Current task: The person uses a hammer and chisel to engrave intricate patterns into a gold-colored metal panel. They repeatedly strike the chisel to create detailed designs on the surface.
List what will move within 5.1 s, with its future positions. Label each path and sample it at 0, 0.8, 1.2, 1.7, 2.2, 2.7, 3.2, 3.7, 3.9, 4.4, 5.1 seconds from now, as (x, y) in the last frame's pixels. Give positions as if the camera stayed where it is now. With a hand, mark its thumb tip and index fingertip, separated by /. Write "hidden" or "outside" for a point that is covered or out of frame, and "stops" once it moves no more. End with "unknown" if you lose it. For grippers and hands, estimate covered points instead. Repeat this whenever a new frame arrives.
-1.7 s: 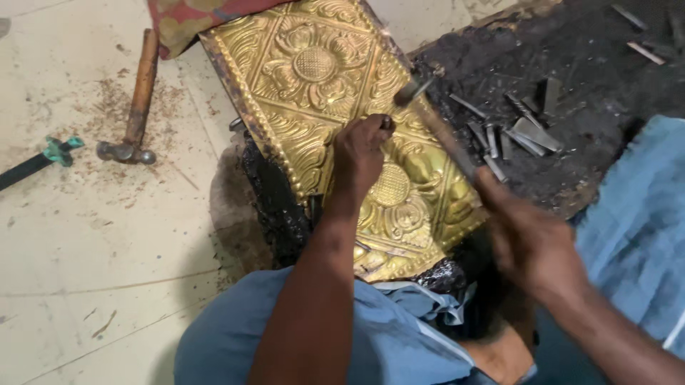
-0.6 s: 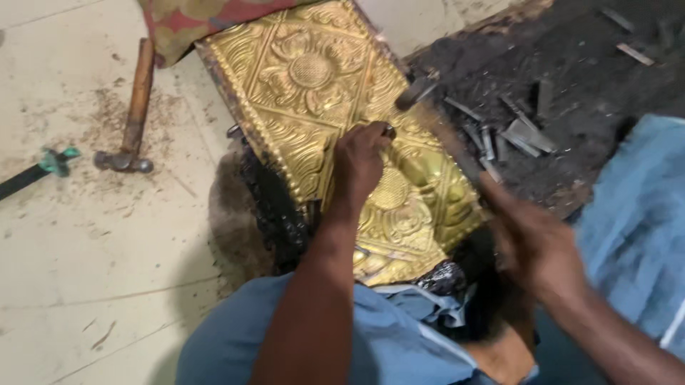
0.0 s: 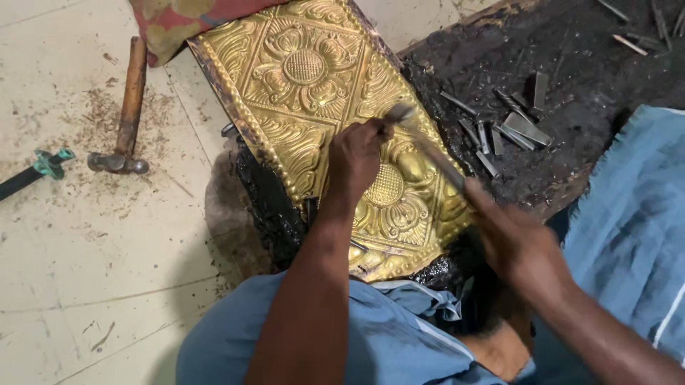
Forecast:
cross-peen hammer with dark wooden handle: (439, 160) (462, 143) (527, 134) (546, 189) (507, 191) (467, 159) (535, 134) (537, 167) (474, 146) (529, 198) (446, 210)
slim pointed steel chisel: (385, 128) (388, 135) (404, 153) (409, 184) (361, 128) (378, 131) (378, 139) (378, 143) (379, 140) (376, 155) (373, 158)
left hand: (375, 133)/(387, 128) (382, 136)/(390, 131) (371, 140)/(386, 135) (393, 182)/(399, 177) (376, 137)/(373, 127) (384, 138)/(383, 136) (376, 141)/(378, 142) (375, 145)/(381, 145) (375, 144)/(381, 146) (365, 157)/(381, 158) (371, 158)/(369, 162)
right hand: (483, 238)/(482, 192) (508, 229)/(495, 196) (535, 235)/(554, 195) (547, 275)/(566, 234) (512, 268)/(528, 220) (495, 241)/(508, 194) (531, 232)/(561, 184) (499, 228)/(517, 172) (494, 236)/(508, 190) (499, 251)/(517, 210) (472, 269)/(466, 228)

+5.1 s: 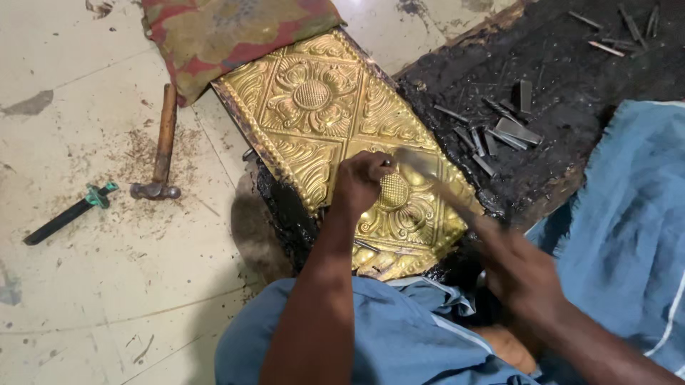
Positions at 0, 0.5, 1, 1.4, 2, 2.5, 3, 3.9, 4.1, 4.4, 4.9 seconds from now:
cross-peen hammer with dark wooden handle: (455, 203) (500, 150) (497, 133) (520, 137) (509, 139) (446, 144) (486, 115) (512, 194) (513, 181) (517, 161) (568, 118)
slim pointed steel chisel: (385, 164) (382, 133) (387, 133) (394, 140) (378, 121) (384, 128) (378, 125) hidden hidden hidden (330, 156)
left hand: (383, 163)/(383, 167) (389, 138)/(389, 137) (389, 144)/(394, 143) (386, 150)/(391, 149) (384, 127)/(386, 127) (383, 131)/(388, 129) (377, 132)/(380, 133) (405, 122)/(406, 121) (471, 203)/(487, 195) (505, 264)/(504, 255) (311, 158)/(312, 162)
right hand: (486, 259)/(473, 217) (523, 235)/(539, 196) (512, 220)/(526, 181) (524, 217)/(545, 182) (518, 210)/(538, 168) (491, 210)/(479, 162) (502, 192)/(510, 150) (537, 231)/(528, 206) (535, 220)/(533, 190) (556, 192)/(551, 170) (577, 154)/(585, 135)

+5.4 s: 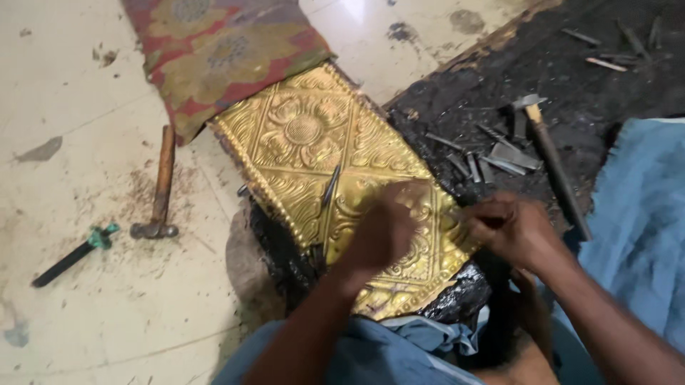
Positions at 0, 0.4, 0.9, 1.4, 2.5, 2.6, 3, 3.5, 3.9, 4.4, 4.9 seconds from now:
cross-peen hammer with dark wooden handle: (554, 166) (551, 152) (547, 160) (461, 170) (416, 205) (431, 192) (444, 185) (488, 199) (430, 212) (434, 195) (454, 234)
short thick steel punch: (338, 220) (348, 196) (360, 167) (361, 170) (362, 176) (366, 180) (372, 178) (367, 182) (368, 185) (369, 190) (368, 192)
left hand: (418, 218)/(420, 223) (385, 184)/(393, 185) (369, 171)/(364, 154) (367, 173)/(364, 151) (363, 176)/(357, 145) (365, 175)/(355, 146) (364, 177)/(358, 149) (361, 181)/(362, 154) (368, 183)/(364, 158) (364, 196)/(364, 167) (364, 196)/(368, 169)
right hand: (472, 231)/(469, 216) (534, 204)/(552, 176) (555, 209)/(563, 188) (484, 234)/(492, 197) (456, 251)/(450, 208) (469, 250)/(462, 212) (479, 248)/(480, 214) (495, 244)/(513, 210) (475, 265)/(470, 230) (472, 263)/(469, 224) (480, 273)/(484, 242)

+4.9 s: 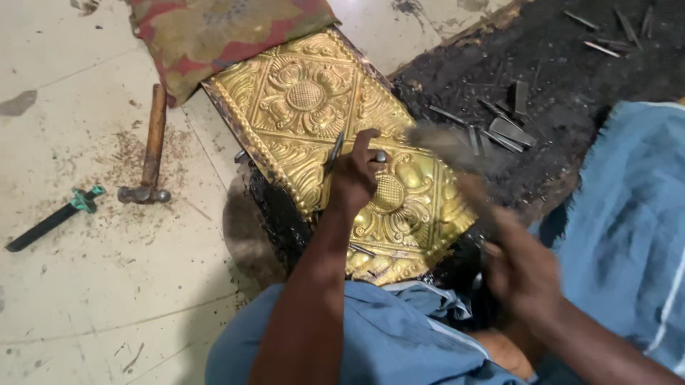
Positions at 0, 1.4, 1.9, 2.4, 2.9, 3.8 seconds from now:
cross-peen hammer with dark wooden handle: (474, 195) (489, 186) (457, 174) (451, 148) (571, 135) (500, 160)
slim pointed steel chisel: (335, 152) (341, 115) (394, 119) (399, 123) (399, 128) (405, 131)
left hand: (370, 163)/(375, 136) (347, 128)/(340, 115) (386, 132)/(380, 136) (395, 137)/(389, 133) (394, 144)/(379, 149) (402, 145)/(399, 144)
right hand: (490, 237)/(501, 204) (500, 241)/(504, 215) (476, 218)/(477, 186) (485, 187)/(471, 169) (528, 170)/(511, 159) (508, 206)/(512, 182)

